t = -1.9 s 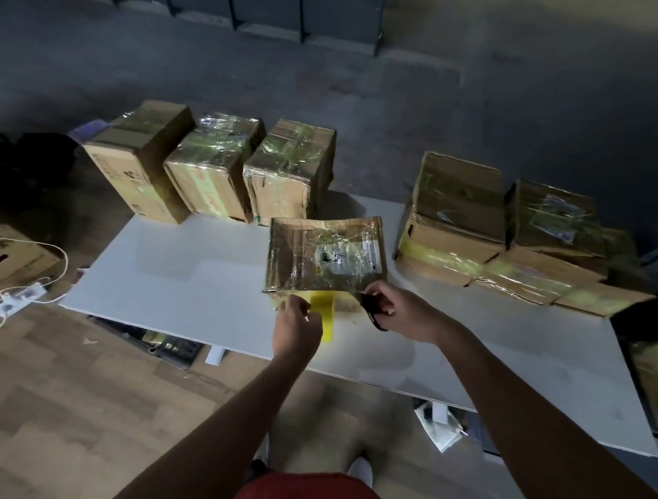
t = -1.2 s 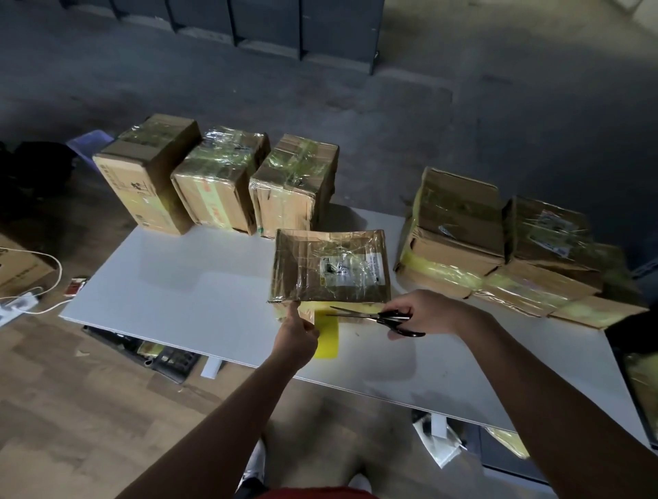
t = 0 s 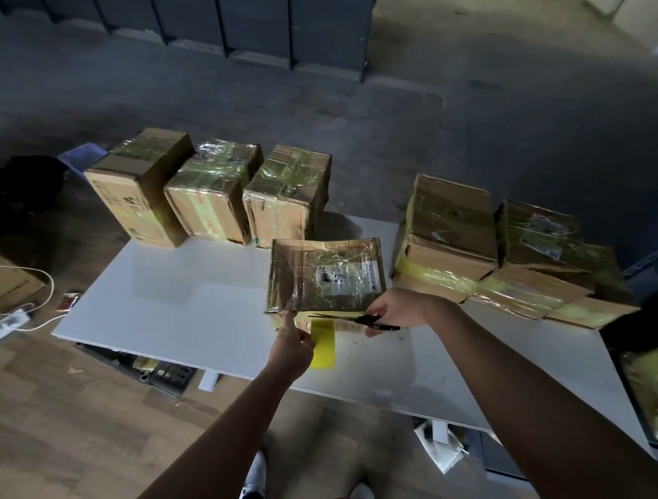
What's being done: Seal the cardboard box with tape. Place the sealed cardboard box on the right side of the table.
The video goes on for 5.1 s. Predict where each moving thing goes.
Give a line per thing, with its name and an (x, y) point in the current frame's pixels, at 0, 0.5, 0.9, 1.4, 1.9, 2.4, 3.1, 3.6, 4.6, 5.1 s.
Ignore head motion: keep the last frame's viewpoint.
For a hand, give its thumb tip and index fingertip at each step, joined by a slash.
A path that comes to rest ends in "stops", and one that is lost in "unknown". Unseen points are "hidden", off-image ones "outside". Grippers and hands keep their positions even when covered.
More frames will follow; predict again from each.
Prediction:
small taped cardboard box with white label: (326, 279) (326, 279) (326, 279) (326, 279) (326, 279) (326, 279) (328, 279) (324, 277) (290, 309) (292, 317)
yellow tape roll: (323, 346) (322, 345) (320, 346) (321, 354) (388, 366) (407, 357) (398, 359) stops
black-handled scissors: (359, 320) (361, 320) (361, 321) (371, 331) (434, 360) (434, 352) (448, 355) stops
left hand: (311, 341)/(298, 313) (311, 341)/(298, 312) (309, 341)/(298, 311) (307, 344)/(304, 333) (372, 357)/(375, 351) (383, 353)/(387, 346) (353, 319)/(349, 320) (326, 309)/(322, 298) (284, 304)/(260, 276) (270, 285)/(265, 302)
right hand: (361, 333)/(359, 326) (367, 332)/(361, 323) (372, 331)/(363, 326) (376, 348)/(371, 332) (446, 374)/(448, 364) (443, 368)/(457, 352) (388, 302)/(388, 301) (374, 299)/(386, 296) (281, 302)/(338, 279) (310, 295)/(325, 311)

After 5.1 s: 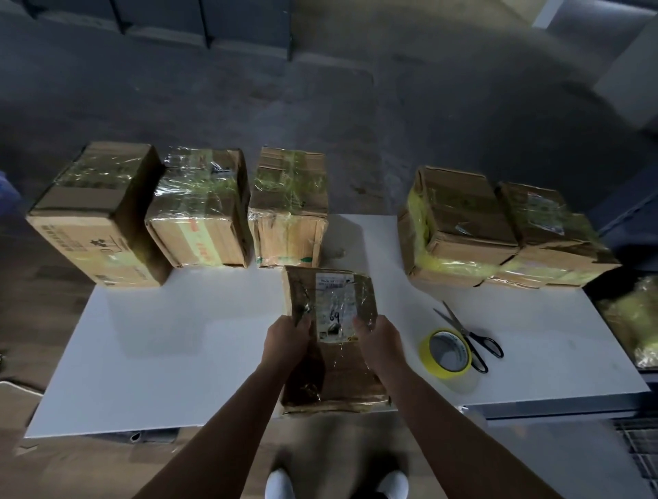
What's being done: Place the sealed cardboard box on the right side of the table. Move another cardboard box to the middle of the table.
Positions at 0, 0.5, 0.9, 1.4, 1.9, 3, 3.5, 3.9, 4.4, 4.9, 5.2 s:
small taped cardboard box with white label: (332, 340) (336, 342) (368, 330) (370, 271) (365, 258) (379, 226) stops
taller taped cardboard box: (290, 206) (290, 206) (290, 206) (290, 206) (290, 206) (290, 204) (306, 254) (318, 283) (313, 328) (284, 336) (270, 333)
left hand: (306, 313)/(301, 331) (316, 314)/(305, 313) (352, 301)/(341, 290) (359, 249)/(354, 240) (341, 258)/(339, 256) (265, 212)/(262, 195) (288, 232)/(264, 250) (309, 260)/(284, 277) (298, 317)/(273, 306) (286, 312)/(242, 306) (261, 301)/(249, 325)
right hand: (354, 315)/(367, 326) (345, 320)/(361, 337) (374, 300)/(392, 320) (401, 244)/(405, 255) (398, 251)/(403, 232) (324, 204)/(323, 200) (320, 223)/(338, 237) (329, 261)/(353, 278) (344, 304)/(354, 312) (306, 308)/(318, 326) (275, 311)/(290, 313)

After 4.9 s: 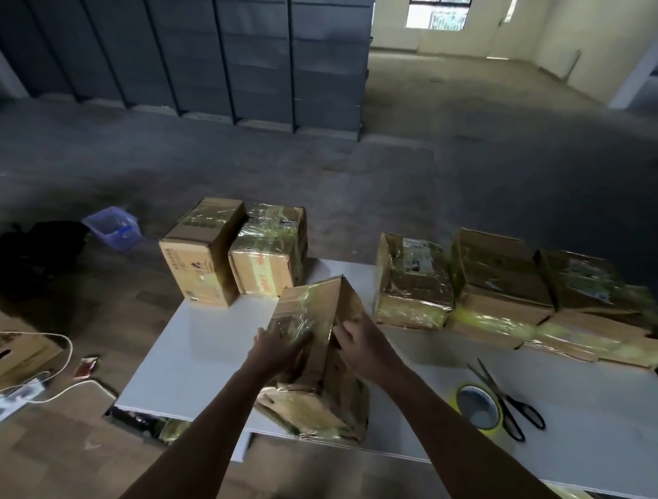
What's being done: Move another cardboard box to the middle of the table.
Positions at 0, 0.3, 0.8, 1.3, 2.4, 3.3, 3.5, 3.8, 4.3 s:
taller taped cardboard box: (317, 358) (305, 354) (299, 351) (321, 350) (303, 333) (324, 335) (315, 335) (303, 334) (312, 345)
left hand: (318, 329)/(287, 325) (301, 318)/(289, 340) (269, 322)/(270, 340) (286, 328)/(285, 345) (302, 304)/(299, 317) (288, 320)/(298, 339) (278, 319)/(274, 308) (307, 293)/(297, 312) (291, 317)/(295, 337)
right hand: (335, 328)/(343, 346) (311, 329)/(323, 335) (322, 330)/(330, 352) (341, 322)/(359, 346) (341, 322)/(352, 350) (356, 307)/(367, 324) (347, 308)/(346, 317) (335, 320)/(322, 313) (352, 325)/(348, 301)

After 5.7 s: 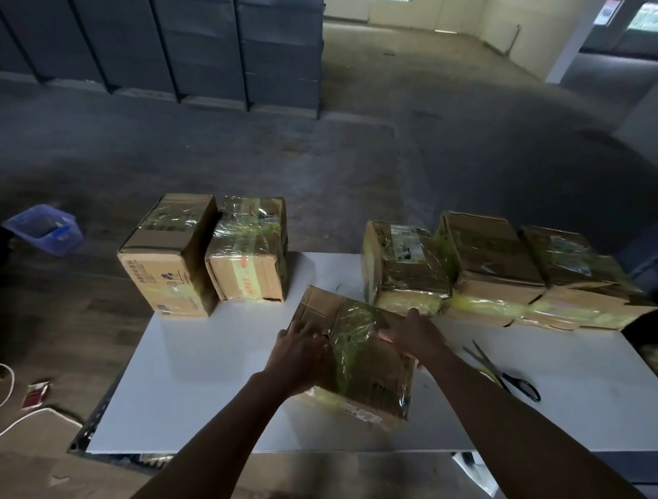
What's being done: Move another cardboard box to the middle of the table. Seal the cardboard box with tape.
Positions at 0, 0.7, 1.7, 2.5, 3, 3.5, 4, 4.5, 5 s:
taller taped cardboard box: (352, 356) (359, 358) (380, 371) stops
yellow tape roll: (487, 381) (487, 381) (508, 387) (419, 325) (382, 325) (389, 315) (401, 319) (425, 317) (425, 311)
left hand: (332, 351)/(332, 338) (334, 342)/(334, 350) (439, 380)/(428, 364) (380, 300)/(372, 296) (344, 311)/(344, 307) (358, 304)/(351, 301) (356, 308)/(359, 307) (391, 317)/(389, 322) (397, 314)/(393, 316)
right hand: (379, 330)/(407, 315) (394, 329)/(412, 305) (477, 393)/(475, 389) (417, 326)/(406, 314) (396, 326)/(382, 315) (395, 317)/(382, 311) (409, 321)/(396, 313) (408, 280)/(401, 286) (410, 279)/(402, 284)

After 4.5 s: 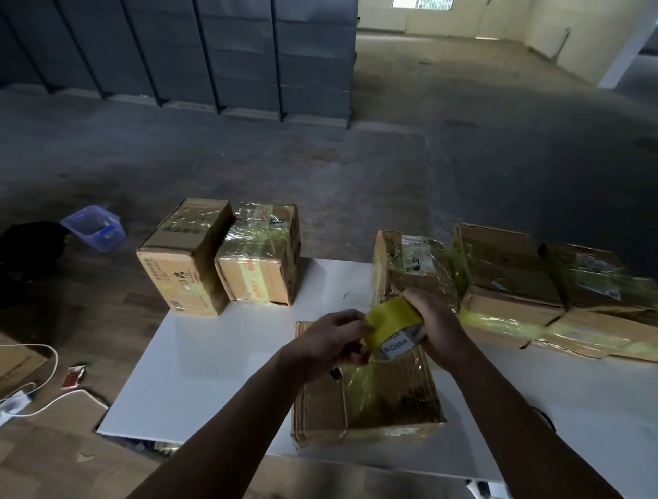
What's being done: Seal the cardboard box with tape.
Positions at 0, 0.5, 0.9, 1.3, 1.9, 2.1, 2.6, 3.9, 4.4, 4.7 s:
yellow tape roll: (394, 328) (396, 323) (397, 320) (400, 314) (395, 315) (391, 316) (383, 320) (383, 325) (383, 329) (389, 325)
left hand: (376, 328)/(376, 333) (384, 325)/(381, 327) (380, 328)/(385, 323) (369, 306)/(377, 295) (364, 302)/(365, 299) (357, 302)/(361, 305) (348, 308)/(356, 320) (356, 317)/(356, 320) (358, 320)/(359, 338) (364, 317)/(366, 324)
right hand: (401, 291)/(393, 297) (403, 291)/(394, 295) (411, 287)/(398, 293) (414, 282)/(398, 291) (412, 283)/(404, 299) (409, 284)/(399, 299) (401, 289)/(401, 312) (397, 295)/(399, 317) (396, 300)/(397, 322) (403, 297)/(403, 318)

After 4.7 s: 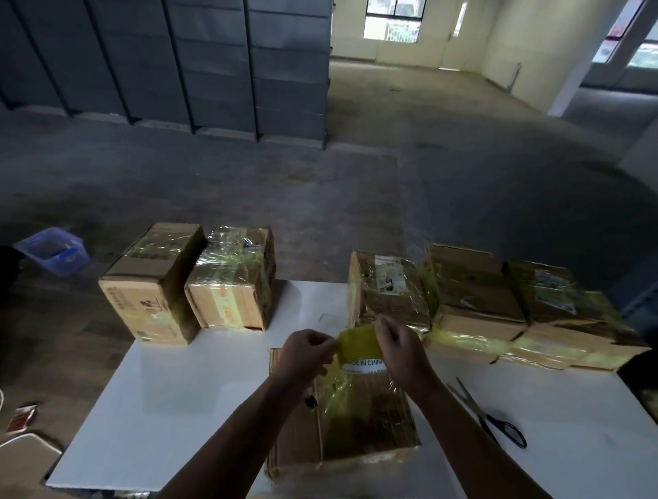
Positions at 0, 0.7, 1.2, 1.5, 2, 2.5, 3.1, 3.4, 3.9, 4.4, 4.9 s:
yellow tape roll: (362, 350) (353, 363) (355, 360) (340, 362) (337, 359) (320, 389) (292, 389) (287, 393) stops
left hand: (338, 342)/(340, 349) (323, 347)/(322, 353) (329, 362)/(328, 361) (322, 363)/(313, 353) (313, 358)/(315, 363) (280, 390)/(279, 394) (256, 393)/(253, 405) (259, 404)/(257, 411) (278, 413)/(276, 422) (242, 411)/(249, 404) (268, 396)/(276, 416)
right hand: (376, 320)/(376, 342) (364, 333)/(368, 354) (370, 327)/(370, 351) (350, 334)/(357, 356) (346, 326)/(350, 349) (311, 360)/(323, 374) (279, 366)/(298, 378) (271, 368)/(298, 380) (267, 369)/(292, 383) (272, 367)/(296, 382) (275, 365)/(293, 377)

